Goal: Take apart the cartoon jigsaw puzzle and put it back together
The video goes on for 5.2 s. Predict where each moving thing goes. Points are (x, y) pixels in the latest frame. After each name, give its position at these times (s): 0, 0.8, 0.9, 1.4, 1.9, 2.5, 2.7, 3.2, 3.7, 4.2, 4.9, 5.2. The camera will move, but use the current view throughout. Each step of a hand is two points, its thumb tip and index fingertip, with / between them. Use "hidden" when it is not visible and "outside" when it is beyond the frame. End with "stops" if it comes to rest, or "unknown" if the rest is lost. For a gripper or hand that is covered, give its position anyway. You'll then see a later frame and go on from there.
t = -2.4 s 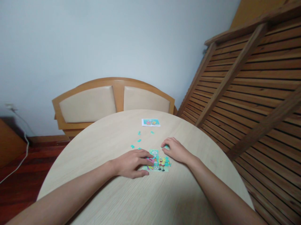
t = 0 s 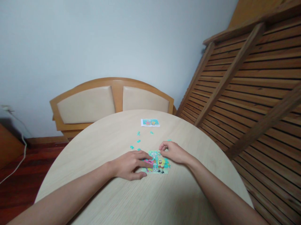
pale green jigsaw piece: hidden (169, 153) (169, 153) (169, 153) (169, 153) (169, 153) (169, 153) (170, 156) (168, 156) (162, 154) (160, 154) (159, 154)
turquoise jigsaw piece: (151, 133) (151, 133) (151, 134) (148, 143) (143, 145) stops
left hand: (146, 177)/(155, 169) (148, 143)/(151, 136) (152, 141)/(154, 133) (148, 144)/(150, 145) (143, 146)/(145, 146) (150, 169)/(157, 164) (150, 171)/(157, 164) stops
right hand: (162, 153)/(159, 151) (174, 146)/(171, 146) (175, 145)/(172, 144) (179, 146)/(175, 147) (175, 151)/(175, 152) (172, 153)/(169, 149) (173, 154)/(171, 152) (174, 158)/(172, 157) (170, 159)/(168, 155) (163, 153)/(162, 153) (160, 153)/(159, 154) (159, 152)/(159, 154)

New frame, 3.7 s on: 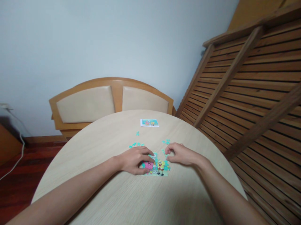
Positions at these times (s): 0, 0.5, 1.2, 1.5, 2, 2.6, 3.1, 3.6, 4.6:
pale green jigsaw piece: (166, 156) (160, 154) (158, 154) (158, 154) hidden hidden hidden hidden hidden
right hand: (168, 159)/(166, 155) (161, 153)/(161, 153) (159, 152)/(158, 153) (158, 152)/(158, 154) (177, 140)/(174, 139) (167, 148)/(164, 148) (167, 144)/(165, 142) (168, 151)/(167, 152) (166, 151)/(169, 149)

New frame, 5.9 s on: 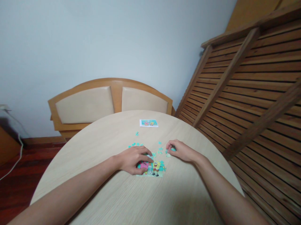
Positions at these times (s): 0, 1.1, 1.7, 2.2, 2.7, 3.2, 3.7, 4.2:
right hand: (168, 152)/(167, 151) (164, 154)/(162, 154) (160, 156)/(157, 158) (160, 157)/(157, 154) (173, 143)/(170, 143) (179, 149)/(178, 149) (177, 150)/(175, 149) (177, 148)/(178, 149)

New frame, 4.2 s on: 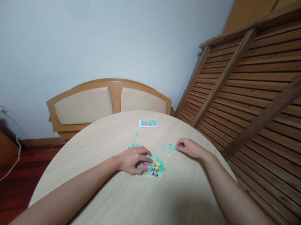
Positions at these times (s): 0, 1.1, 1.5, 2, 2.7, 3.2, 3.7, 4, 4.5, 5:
turquoise patterned jigsaw piece: hidden (137, 145) (137, 145) (137, 145) (138, 146) (138, 147) (140, 150) (141, 151) (140, 153) (140, 154)
left hand: (145, 172)/(154, 164) (128, 149)/(129, 148) (127, 150)/(128, 149) (129, 148)/(131, 146) (137, 147)/(140, 146) (138, 149)/(141, 147) (140, 151)/(142, 148) (141, 150)/(143, 145) stops
right hand: (176, 148)/(177, 149) (170, 153)/(169, 152) (170, 153)/(169, 152) (170, 152)/(169, 151) (171, 151)/(169, 151) (171, 151)/(169, 151) (171, 152)/(169, 152) (170, 151)/(169, 151) (148, 171)/(144, 155) (151, 174)/(147, 157)

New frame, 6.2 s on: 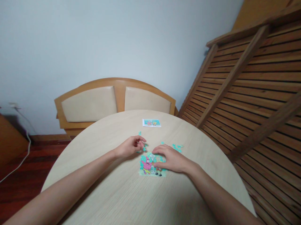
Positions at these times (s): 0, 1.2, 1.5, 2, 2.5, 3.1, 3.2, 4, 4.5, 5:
partly assembled cartoon jigsaw puzzle: (153, 164) (155, 163) (155, 163) (154, 164) (154, 164) (154, 163) (154, 163) (162, 171) (160, 173) (160, 173)
green and white jigsaw piece: hidden (146, 145) (146, 145) (146, 145) (146, 145) (146, 145) (146, 145) (146, 145) (147, 150) (143, 151)
left hand: (145, 149)/(146, 144) (162, 188)/(162, 179) (162, 194)/(163, 180) (159, 196)/(163, 178) (159, 193)/(163, 178) (155, 195)/(163, 177) (155, 195)/(162, 176) (156, 168)/(156, 168) (149, 148)/(149, 153) (144, 146)/(142, 150)
right hand: (153, 166)/(151, 155) (160, 155)/(159, 157) (158, 156)/(157, 157) (157, 157)/(156, 158) (157, 158)/(157, 161) (146, 138)/(142, 137) (143, 135)/(138, 131) (153, 141)/(152, 143) (149, 149)/(146, 147) (147, 154)/(143, 142)

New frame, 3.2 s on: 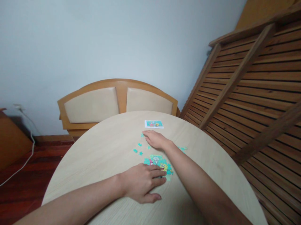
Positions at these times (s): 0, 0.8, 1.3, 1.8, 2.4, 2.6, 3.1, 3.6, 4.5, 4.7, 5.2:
partly assembled cartoon jigsaw puzzle: (159, 167) (167, 176) (166, 178) stops
green and white jigsaw piece: (149, 148) (149, 148) (151, 153) (147, 155) (150, 157) stops
left hand: (161, 202)/(168, 182) (161, 173)/(161, 173) (154, 152)/(154, 156) (148, 150)/(146, 154) (148, 157)/(146, 157) (148, 157)/(150, 158) stops
right hand: (146, 138)/(142, 134) (157, 144)/(155, 146) (154, 153)/(150, 150) (152, 158)/(147, 146) (156, 156)/(149, 149) (157, 156)/(150, 153) (155, 157)/(153, 156) (154, 158)/(150, 156) (155, 158)/(152, 157) (156, 156)/(153, 154) (155, 159)/(155, 156)

